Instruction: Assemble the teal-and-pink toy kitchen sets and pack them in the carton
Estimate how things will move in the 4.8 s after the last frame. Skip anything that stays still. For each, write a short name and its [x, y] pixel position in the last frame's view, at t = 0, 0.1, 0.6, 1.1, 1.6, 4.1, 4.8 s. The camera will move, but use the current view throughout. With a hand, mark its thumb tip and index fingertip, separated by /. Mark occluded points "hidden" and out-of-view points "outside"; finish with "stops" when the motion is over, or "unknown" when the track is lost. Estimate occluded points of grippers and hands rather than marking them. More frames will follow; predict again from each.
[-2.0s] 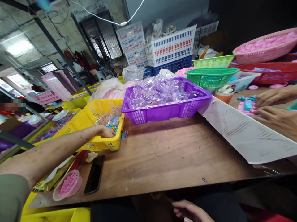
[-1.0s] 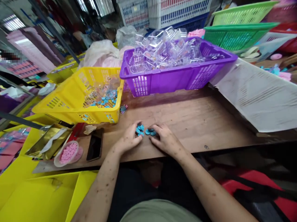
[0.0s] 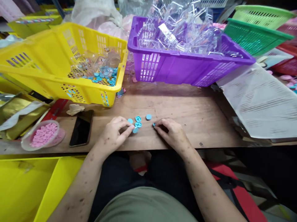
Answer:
left hand: [133, 127]/[134, 131] [132, 130]/[133, 133] [124, 125]/[129, 121] [126, 116]/[129, 114] [135, 135]/[135, 130] unknown
right hand: [156, 127]/[155, 128] [154, 127]/[153, 126] [143, 127]/[142, 123] [137, 129]/[135, 129] [136, 131]/[139, 128] [147, 126]/[143, 120] [157, 113]/[153, 112]

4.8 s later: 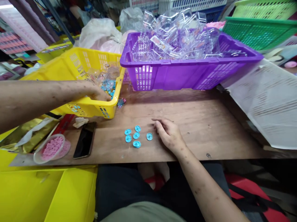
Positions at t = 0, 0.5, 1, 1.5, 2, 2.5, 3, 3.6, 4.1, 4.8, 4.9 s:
second handful of blue discs: hidden [134, 90] [141, 117] [147, 120] stops
third handful of blue discs: hidden hidden hidden hidden hidden hidden hidden hidden hidden [100, 54] [116, 62]
right hand: [155, 122]/[151, 121] [156, 114]/[153, 113] [145, 121]/[143, 119] [151, 121]/[147, 118] [149, 123]/[147, 124] [149, 118]/[146, 116] [150, 122]/[145, 117] [149, 123]/[145, 120] [149, 122]/[145, 120] [149, 119]/[147, 118] [149, 118]/[149, 113]

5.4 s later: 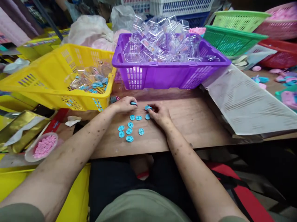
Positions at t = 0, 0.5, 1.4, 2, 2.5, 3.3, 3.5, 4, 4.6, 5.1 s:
third handful of blue discs: [141, 105] [137, 109] [134, 110] [135, 108] [135, 108] [135, 108] [135, 108] [138, 107] [135, 108] [135, 108]
left hand: [136, 109]/[137, 106] [127, 112]/[132, 106] [119, 128]/[121, 125] [121, 127]/[121, 126] [122, 128]/[122, 128] [121, 128]/[122, 125] [121, 119]/[121, 117] [135, 112]/[138, 111] [119, 131]/[121, 129] [122, 134]/[120, 134]
right hand: [146, 109]/[146, 106] [146, 112]/[146, 112] [134, 110]/[131, 108] [128, 117]/[128, 114] [128, 125]/[129, 122] [128, 124]/[129, 121] [140, 104]/[138, 103] [147, 104]/[142, 103] [136, 120]/[129, 120] [136, 121]/[129, 121]

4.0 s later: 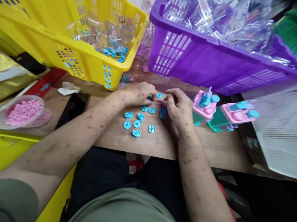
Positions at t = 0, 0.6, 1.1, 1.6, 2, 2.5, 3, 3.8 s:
first handful of blue discs: [137, 124] [137, 124] [137, 124] [137, 124] [137, 124] [137, 126] [137, 129] [139, 172]
left hand: [148, 103]/[152, 102] [127, 121]/[129, 119] [129, 126]/[126, 125] [127, 125]/[126, 126] [129, 116]/[132, 112] [139, 121]/[144, 115] [124, 119]/[125, 115] [139, 173]/[142, 173]
right hand: [169, 96]/[163, 94] [150, 113]/[142, 111] [150, 114]/[141, 112] [161, 105]/[149, 99] [172, 116]/[168, 108] [162, 122]/[159, 116] [135, 142]/[136, 136] [135, 155]/[123, 162]

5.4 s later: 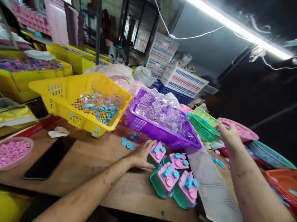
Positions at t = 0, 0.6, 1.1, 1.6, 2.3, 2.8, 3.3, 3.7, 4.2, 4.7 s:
teal-and-pink toy kitchen set: [156, 154] [127, 163] [114, 170] [114, 170] [114, 169] [114, 169] [114, 166] stops
clear plastic toy cover: hidden hidden [172, 123] [167, 135] [127, 171] [126, 163] [111, 164] [107, 166] [103, 164] [102, 164]
left hand: [151, 169]/[155, 142] [127, 176]/[129, 147] [114, 182]/[114, 153] [115, 183]/[115, 151] [115, 185]/[114, 152] [115, 187]/[115, 152] [116, 186]/[115, 151] [115, 185]/[113, 151] [116, 185]/[113, 154] [115, 185]/[113, 154]

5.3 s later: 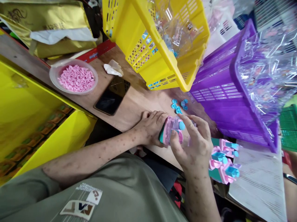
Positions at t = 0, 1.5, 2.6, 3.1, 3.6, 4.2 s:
teal-and-pink toy kitchen set: [171, 131] [157, 121] stops
teal-and-pink toy kitchen set: [217, 158] [217, 158] hidden [201, 157] [196, 154] [192, 152]
clear plastic toy cover: [176, 129] [161, 119] [160, 116] stops
clear plastic toy cover: hidden hidden outside [221, 145] [216, 154] [246, 179]
left hand: [165, 143]/[169, 117] [156, 135]/[158, 107] unknown
right hand: [174, 130]/[177, 115] [191, 137]/[202, 117] outside [233, 143]/[219, 133] [229, 152]/[217, 141] [260, 177]/[239, 167]

